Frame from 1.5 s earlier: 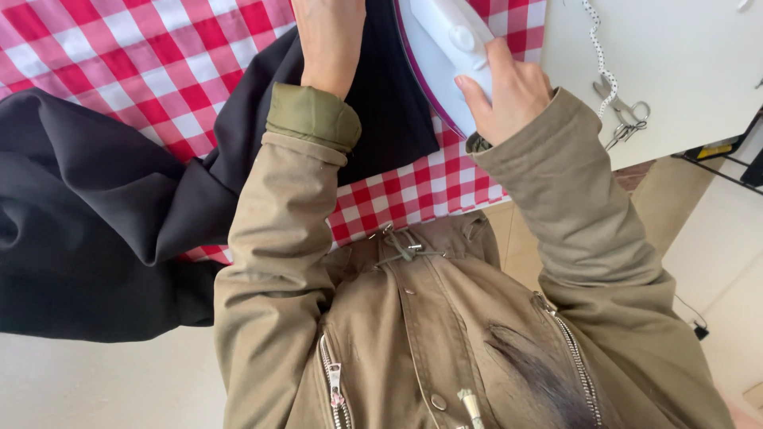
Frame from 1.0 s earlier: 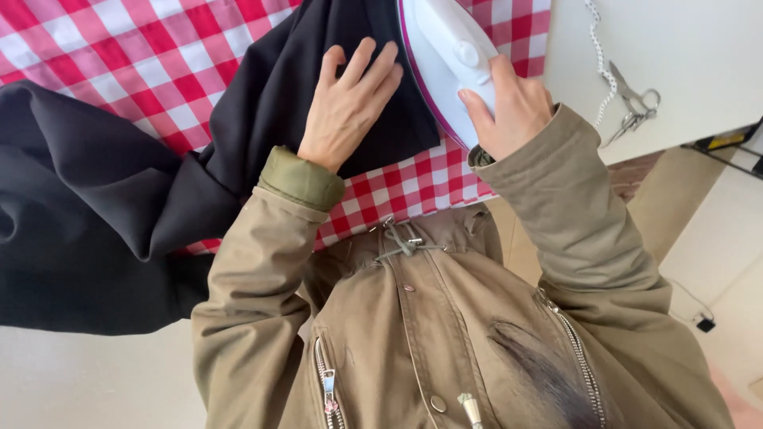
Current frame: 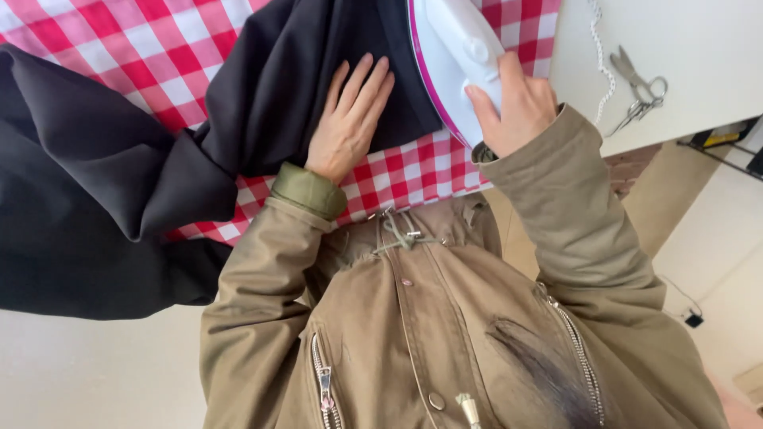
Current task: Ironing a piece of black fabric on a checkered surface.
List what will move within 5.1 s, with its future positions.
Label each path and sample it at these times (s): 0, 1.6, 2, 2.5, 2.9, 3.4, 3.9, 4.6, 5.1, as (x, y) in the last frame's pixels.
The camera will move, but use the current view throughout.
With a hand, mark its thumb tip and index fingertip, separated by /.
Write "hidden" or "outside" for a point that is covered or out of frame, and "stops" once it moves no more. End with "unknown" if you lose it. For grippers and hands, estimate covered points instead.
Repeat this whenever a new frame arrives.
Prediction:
white and magenta steam iron: (460, 62) (545, 84) (545, 84) (545, 84) (545, 84) (545, 84) (545, 84) (514, 99) (378, 194)
black fabric trousers: (298, 77) (366, 93) (296, 134) (285, 144) (79, 82) (182, 86) (275, 103) (281, 89) (294, 117)
left hand: (369, 115)/(389, 77) outside/(335, 2) (250, 200)/(241, 197) (231, 209)/(217, 206) outside (179, 219)/(163, 192) (298, 189)/(310, 160) (310, 123)/(306, 112) (288, 181)/(280, 143)
right hand: (468, 96)/(493, 80) (428, 140)/(438, 100) (426, 180)/(410, 157) (416, 159)/(410, 152) (404, 3)/outside outside (433, 71)/(415, 38) (531, 119)/(553, 97) (409, 205)/(420, 181)

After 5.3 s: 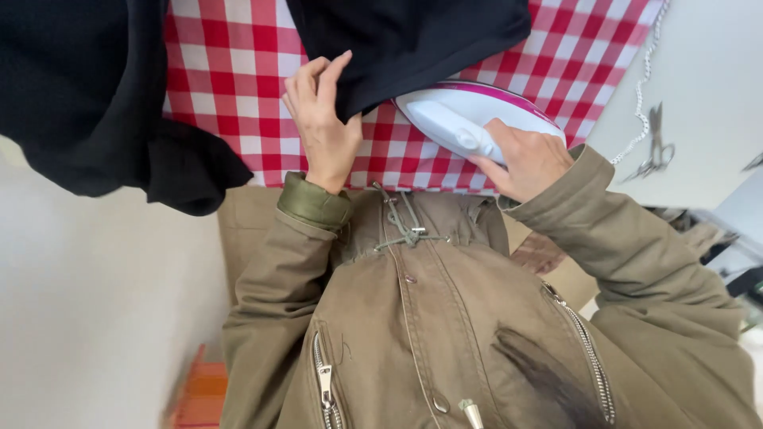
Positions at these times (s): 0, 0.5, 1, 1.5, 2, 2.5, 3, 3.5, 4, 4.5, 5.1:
white and magenta steam iron: (471, 123) (475, 134) (588, 87) (687, 62) stops
black fabric trousers: (399, 36) (407, 55) (410, 58) (404, 46) (403, 30) (410, 23) outside outside outside (400, 6) (412, 5)
left hand: (346, 109)/(346, 57) (351, 125)/(353, 118) (397, 147)/(384, 120) (348, 119)/(364, 91) (323, 135)/(336, 108) (303, 120)/(315, 89) outside (312, 85)/(325, 46) (354, 81)/(357, 54) (330, 98)/(340, 69) (348, 86)/(313, 67)
right hand: (473, 160)/(488, 137) (506, 156)/(510, 129) (611, 99)/(624, 86) (431, 123)/(411, 115) (536, 21)/(498, 6) (556, 21)/(523, 1) outside (523, 7)/outside (513, 35)/(499, 13) (522, 36)/(505, 14) (502, 36)/outside

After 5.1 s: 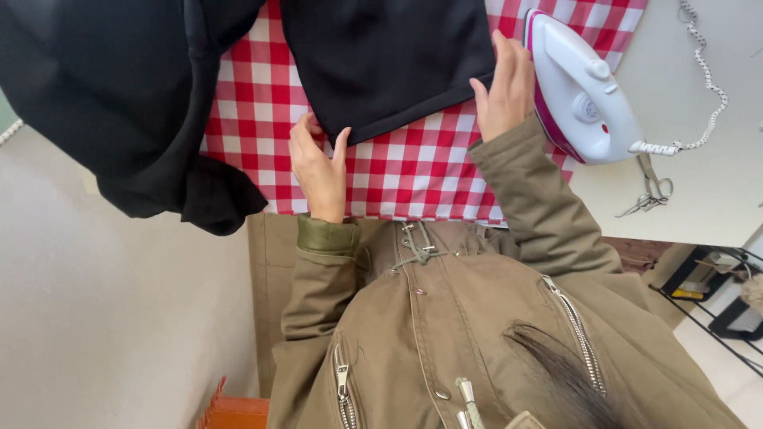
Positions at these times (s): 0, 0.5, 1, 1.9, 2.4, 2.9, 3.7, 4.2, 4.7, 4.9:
white and magenta steam iron: (582, 91) (582, 91) (582, 91) (582, 91) (565, 99) (530, 92) (508, 101) (488, 105) (474, 121) (469, 117)
left hand: (341, 123)/(311, 109) (355, 130)/(342, 113) (409, 119)/(424, 94) (470, 142)/(466, 100) (467, 145)/(460, 102) (458, 144)/(444, 103) (440, 152)/(417, 113) (411, 153)/(375, 116) (409, 155)/(364, 120) (408, 155)/(362, 121)
right hand: (473, 81)/(497, 34) (484, 70)/(492, 35) (483, 90)/(473, 79) (529, 108)/(519, 87) (576, 110)/(598, 97) (533, 127)/(570, 107) (509, 141)/(548, 121) (492, 145)/(529, 123) (471, 156)/(507, 139) (466, 155)/(503, 135)

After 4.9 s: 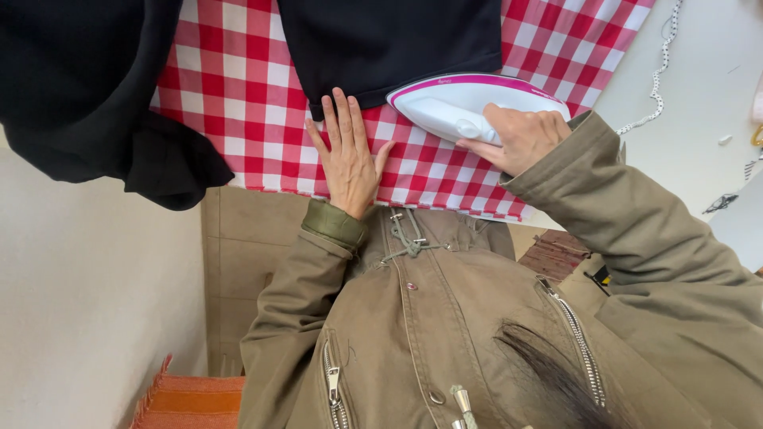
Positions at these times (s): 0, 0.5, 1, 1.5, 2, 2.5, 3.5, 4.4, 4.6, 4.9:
white and magenta steam iron: (467, 108) (459, 106) (457, 108) (456, 108) (479, 102) (504, 99) (505, 106) (493, 100) (494, 104) (495, 107)
left hand: (395, 141)/(350, 97) (313, 107)/(286, 98) (321, 97)/(306, 114) (321, 97)/(307, 114) (319, 97)/(305, 113) (318, 97)/(304, 115) (380, 137)/(391, 112) (414, 131)/(402, 91) (416, 129)/(404, 90) (416, 128)/(412, 90)
right hand: (459, 148)/(498, 131) (454, 147)/(494, 130) (452, 147)/(490, 129) (451, 147)/(489, 131) (472, 141)/(509, 124) (503, 134)/(539, 117) (504, 140)/(543, 124) (487, 137)/(524, 120) stops

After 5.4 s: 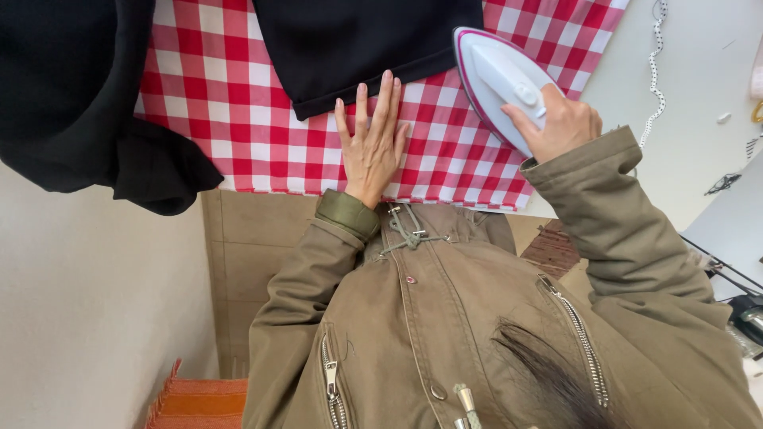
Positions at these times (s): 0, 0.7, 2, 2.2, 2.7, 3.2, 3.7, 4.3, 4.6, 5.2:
white and magenta steam iron: (508, 87) (457, 99) (398, 109) (379, 105) (449, 90) (484, 79) (437, 90) (347, 105) (342, 108) (362, 110)
left hand: (405, 120)/(398, 81) (403, 121)/(391, 82) (350, 136)/(326, 100) (322, 112)/(305, 96) (301, 96)/(283, 88) (301, 98)/(292, 92) (298, 105)/(291, 97) (293, 110)/(285, 94) (287, 111)/(281, 97) (292, 106)/(280, 96)
right hand: (503, 111)/(538, 98) (465, 129)/(483, 107) (405, 137)/(427, 113) (386, 139)/(412, 121) (450, 120)/(477, 104) (482, 95)/(508, 88) (443, 115)/(465, 102) (348, 141)/(377, 125) (343, 144)/(371, 128) (363, 143)/(391, 125)

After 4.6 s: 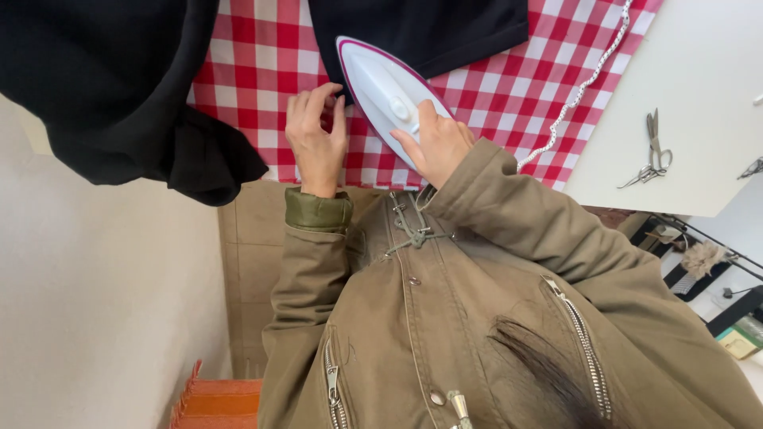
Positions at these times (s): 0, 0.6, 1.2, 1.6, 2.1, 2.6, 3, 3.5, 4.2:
white and magenta steam iron: (391, 95) (410, 96) (486, 76) (493, 67) (520, 66) (510, 70) (432, 81) (519, 74) (620, 75)
left hand: (338, 99)/(334, 85) (342, 94)/(332, 84) (371, 105)/(375, 89) (443, 116)/(430, 63) (444, 116)/(427, 63) (443, 114)/(422, 62) (386, 119)/(367, 78) (382, 122)/(365, 82) (371, 99)/(394, 82)
right hand: (392, 131)/(420, 114) (412, 130)/(439, 111) (487, 90)/(512, 86) (498, 85)/(523, 79) (524, 77)/(546, 76) (518, 79)/(534, 79) (441, 114)/(467, 98) (522, 88)/(550, 81) (471, 105)/(494, 59)

